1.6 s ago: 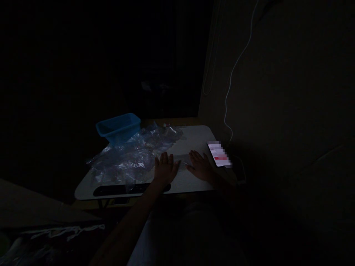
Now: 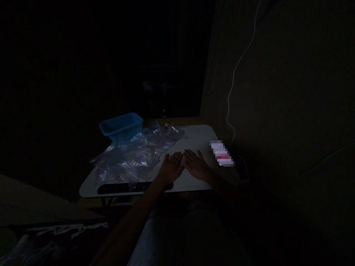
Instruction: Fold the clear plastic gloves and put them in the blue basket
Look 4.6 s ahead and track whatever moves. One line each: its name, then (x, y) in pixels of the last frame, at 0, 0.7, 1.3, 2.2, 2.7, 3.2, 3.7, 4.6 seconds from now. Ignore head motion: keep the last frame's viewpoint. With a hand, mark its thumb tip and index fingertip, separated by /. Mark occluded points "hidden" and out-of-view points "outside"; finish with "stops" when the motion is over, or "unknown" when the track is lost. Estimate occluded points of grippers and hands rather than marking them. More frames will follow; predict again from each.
left hand: (183, 165)/(183, 155) (181, 163)/(176, 154) (177, 161)/(176, 153) (174, 157)/(176, 152) (172, 159)/(172, 158) (171, 160)/(172, 161) (175, 156)/(176, 154) (180, 157)/(175, 157)
right hand: (183, 163)/(182, 155) (187, 162)/(190, 154) (197, 156)/(194, 150) (191, 153)/(192, 154) (191, 150)/(192, 151) (189, 158)/(189, 155) (188, 159)/(186, 157) (187, 153)/(187, 152)

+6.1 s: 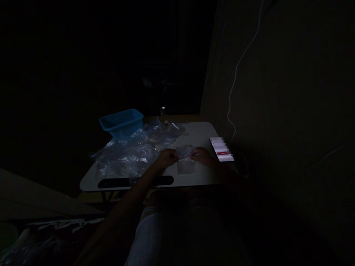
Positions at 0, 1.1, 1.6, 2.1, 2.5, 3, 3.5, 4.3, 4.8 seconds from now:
clear plastic glove: (186, 159) (187, 161) (187, 161) (187, 162) (187, 164) (186, 165) (186, 165) stops
left hand: (177, 159)/(176, 160) (177, 159)/(177, 160) (178, 159)/(177, 161) (177, 160)/(178, 161) (176, 160)/(180, 159) (176, 159)/(179, 159) (177, 159)/(180, 160) (182, 171)/(184, 159) (182, 171)/(182, 159)

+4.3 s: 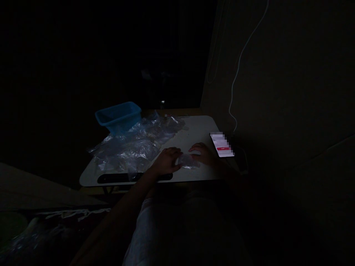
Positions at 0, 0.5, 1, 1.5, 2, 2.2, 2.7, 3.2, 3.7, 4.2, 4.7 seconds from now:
clear plastic glove: (188, 160) (188, 160) (188, 158) (184, 150) (177, 151) (177, 151) (178, 151) (180, 151) (180, 151) (181, 150) (178, 151)
left hand: (181, 166)/(183, 154) (181, 166)/(181, 154) (181, 163)/(183, 153) (179, 156)/(176, 148) stops
right hand: (191, 156)/(189, 153) (195, 151)/(190, 149) (200, 146)/(195, 146) (195, 149)/(189, 145) (178, 156)/(175, 144) (174, 159)/(174, 144) (178, 157)/(179, 145) (182, 156)/(184, 144) (181, 156)/(186, 142) (188, 150)/(190, 137) (178, 155)/(179, 144)

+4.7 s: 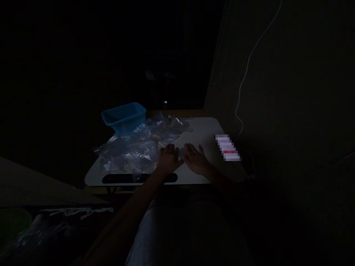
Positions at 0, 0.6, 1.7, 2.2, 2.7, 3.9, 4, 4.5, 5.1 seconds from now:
left hand: (183, 159)/(178, 148) (184, 159)/(178, 149) (181, 156)/(179, 148) (181, 159)/(182, 152) (183, 161)/(183, 156) (179, 159)/(182, 151) (178, 159)/(179, 149) (188, 154)/(186, 145) (191, 155)/(186, 147)
right hand: (183, 156)/(184, 146) (187, 156)/(189, 144) (193, 152)/(192, 142) (182, 158)/(180, 147) (182, 159)/(180, 148) (188, 155)/(187, 145) (189, 155)/(188, 144) (188, 160)/(189, 144) (188, 161)/(187, 148)

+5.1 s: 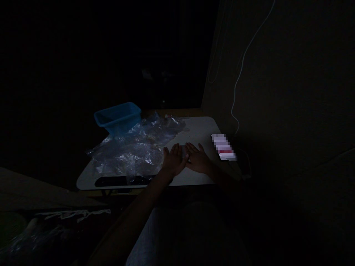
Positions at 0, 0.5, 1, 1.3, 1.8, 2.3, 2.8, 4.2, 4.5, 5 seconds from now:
right hand: (184, 161)/(183, 148) (184, 161)/(183, 147) (182, 161)/(183, 148) (182, 161)/(183, 148) (180, 164)/(182, 148) (176, 165)/(176, 148) (177, 165)/(173, 149) (182, 158)/(181, 147) (182, 158)/(182, 147) (182, 157)/(187, 145)

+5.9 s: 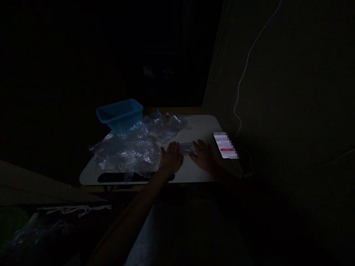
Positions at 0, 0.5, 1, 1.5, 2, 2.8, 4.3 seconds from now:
clear plastic glove: (186, 149) (185, 148) (184, 149) (186, 149) (187, 149) (186, 148) (194, 138)
right hand: (190, 153)/(193, 143) (186, 151)/(186, 142) (182, 152)/(184, 143) (186, 150)/(191, 141) (193, 148)/(190, 137) (189, 146)/(186, 141) (196, 140)/(199, 140)

